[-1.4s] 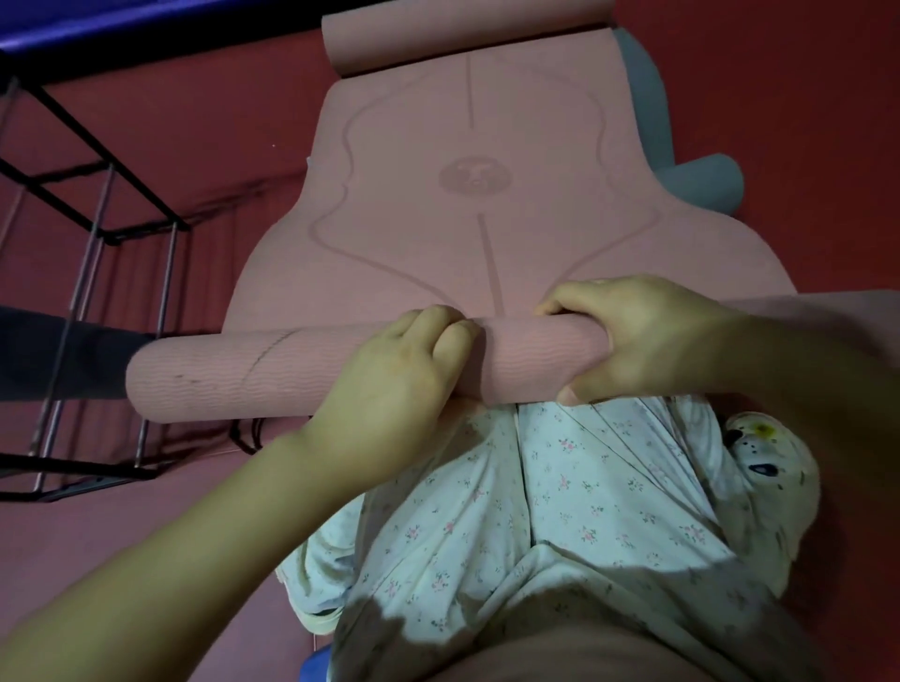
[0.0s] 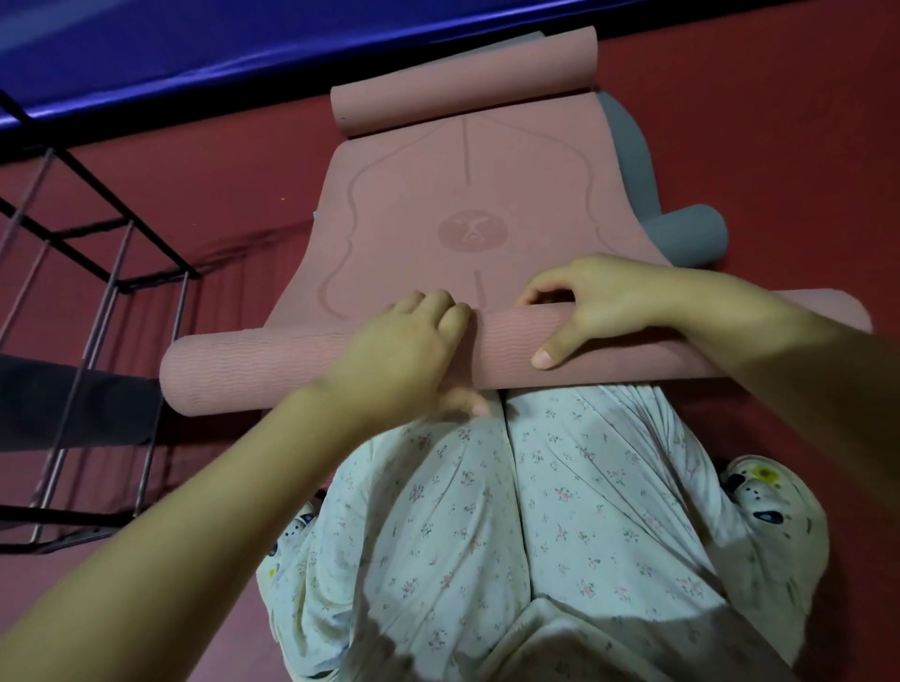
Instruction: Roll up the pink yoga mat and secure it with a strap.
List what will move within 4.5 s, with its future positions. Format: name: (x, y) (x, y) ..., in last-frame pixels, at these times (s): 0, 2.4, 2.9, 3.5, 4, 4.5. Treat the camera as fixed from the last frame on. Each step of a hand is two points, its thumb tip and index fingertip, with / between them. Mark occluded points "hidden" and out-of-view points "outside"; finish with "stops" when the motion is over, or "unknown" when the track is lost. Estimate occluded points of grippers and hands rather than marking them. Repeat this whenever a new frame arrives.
pink yoga mat: (492, 309) hidden hidden (498, 378) (497, 355) (496, 333)

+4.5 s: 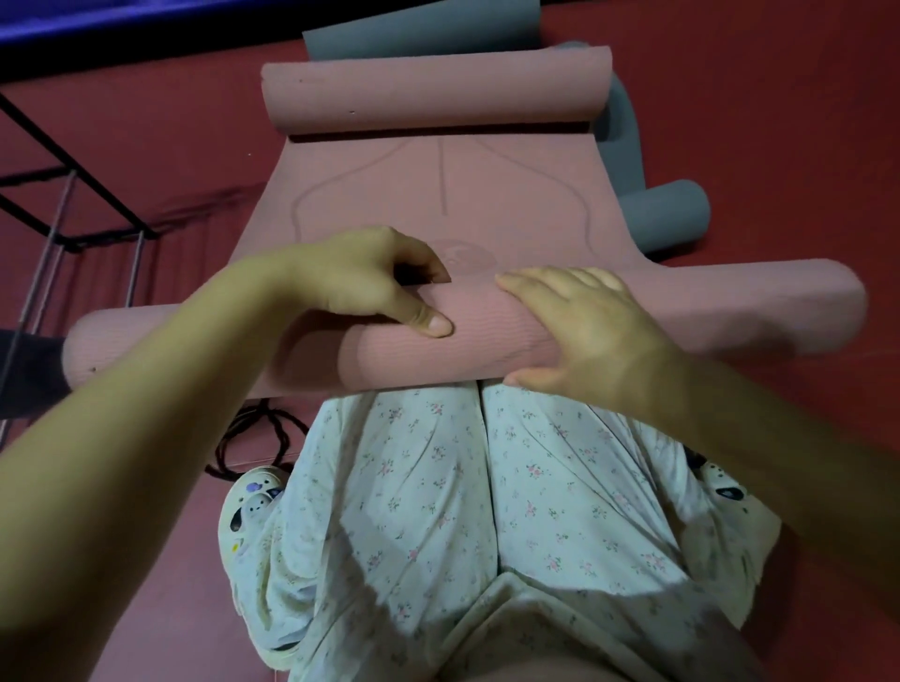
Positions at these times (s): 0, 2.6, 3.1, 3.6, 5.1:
pink yoga mat: (471, 307) hidden hidden (482, 385) (460, 303)

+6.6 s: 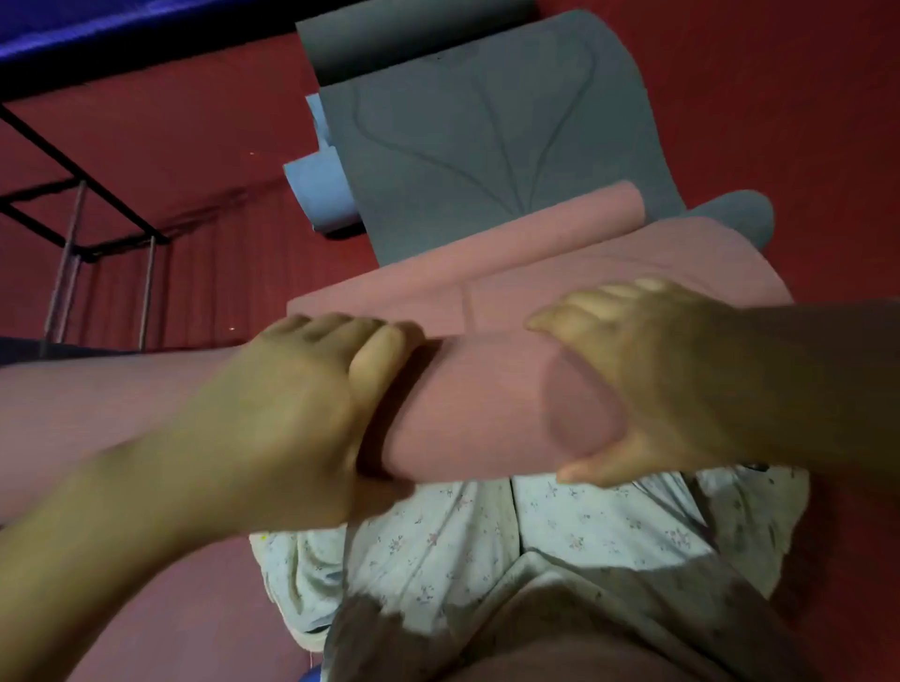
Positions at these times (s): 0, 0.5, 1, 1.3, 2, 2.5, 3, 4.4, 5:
pink yoga mat: (478, 387) (467, 380) (456, 372) (459, 350) (464, 303) (471, 274) (464, 257) (465, 412) (454, 375)

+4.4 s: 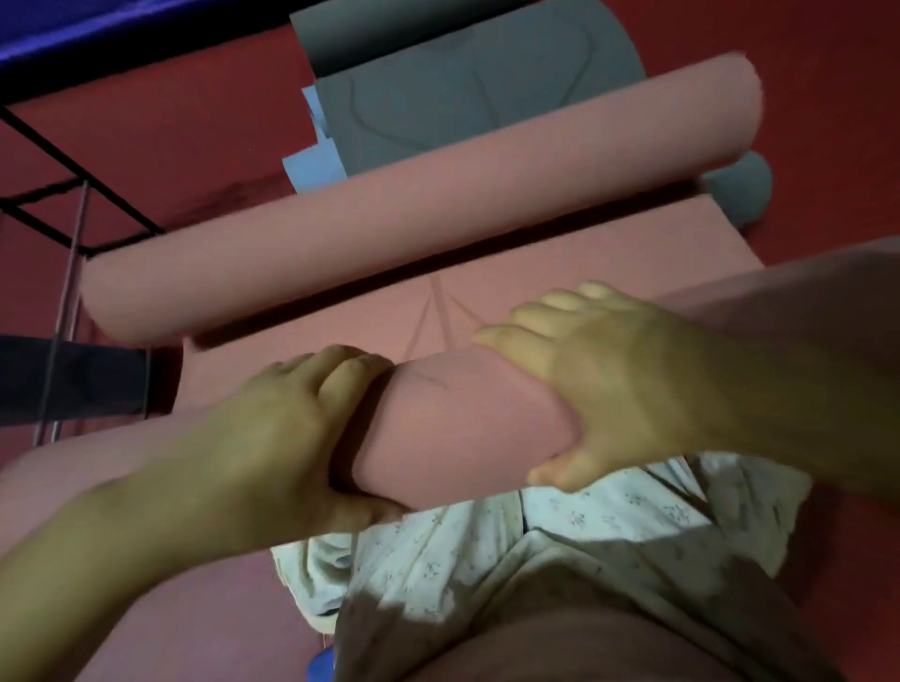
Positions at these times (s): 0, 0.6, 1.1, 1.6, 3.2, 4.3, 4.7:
pink yoga mat: (464, 394) (451, 357) (439, 323) (432, 297) (444, 250) (455, 383) (464, 353)

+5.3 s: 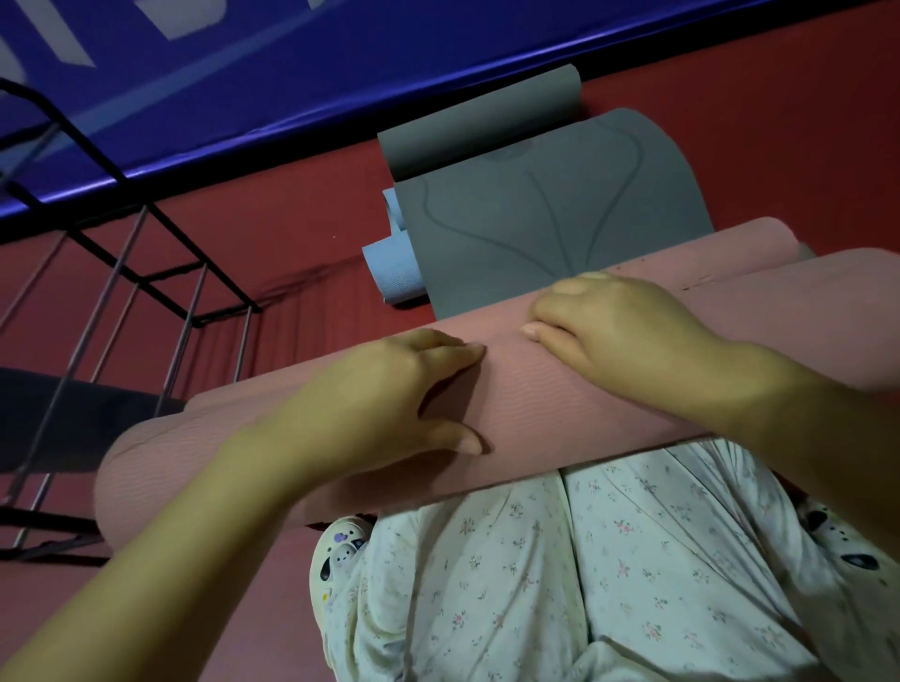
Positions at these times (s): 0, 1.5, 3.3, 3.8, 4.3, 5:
pink yoga mat: (513, 401) (505, 366) hidden (529, 470) (528, 426) (503, 364)
left hand: (494, 450)/(494, 328) (413, 297)/(442, 260) unknown
right hand: (519, 325)/(535, 330) (499, 337)/(516, 311) unknown

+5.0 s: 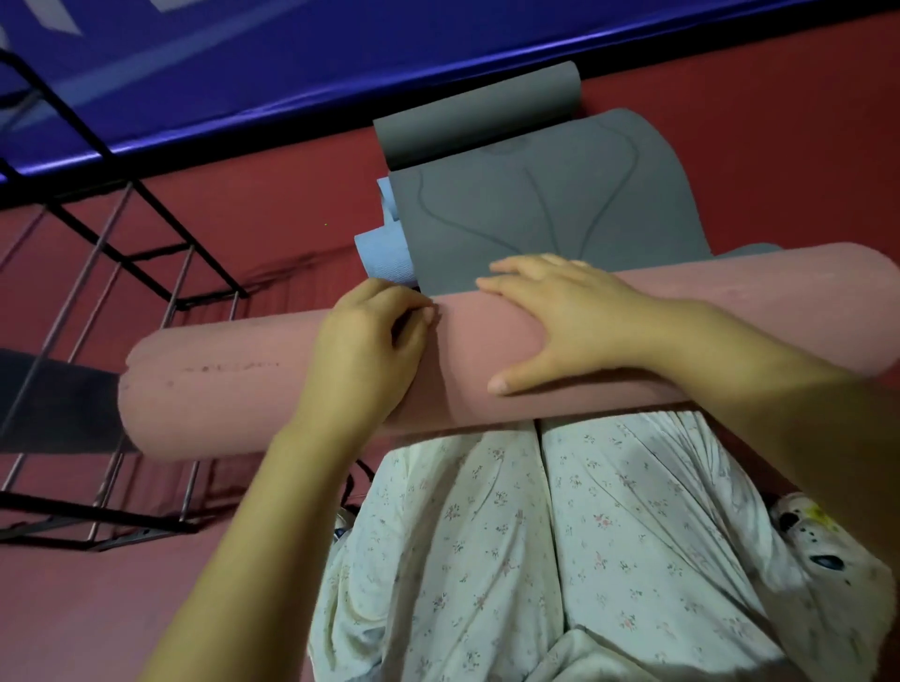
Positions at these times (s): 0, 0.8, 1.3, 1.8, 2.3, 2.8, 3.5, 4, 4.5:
pink yoga mat: (492, 359) (451, 292) (397, 69) (542, 178) (589, 245) (513, 267) (238, 355) (175, 395) (162, 408)
left hand: (422, 306)/(429, 302) (270, 322)/(332, 300) outside (409, 13)/(483, 45) outside outside (44, 257)/(89, 245) (262, 466)/(253, 486) (263, 461)/(262, 468)
right hand: (488, 391)/(470, 276) (457, 319)/(399, 188) (400, 112)/outside outside outside outside (88, 246)/(67, 240) (63, 338)/(58, 338) (61, 362)/(55, 355)

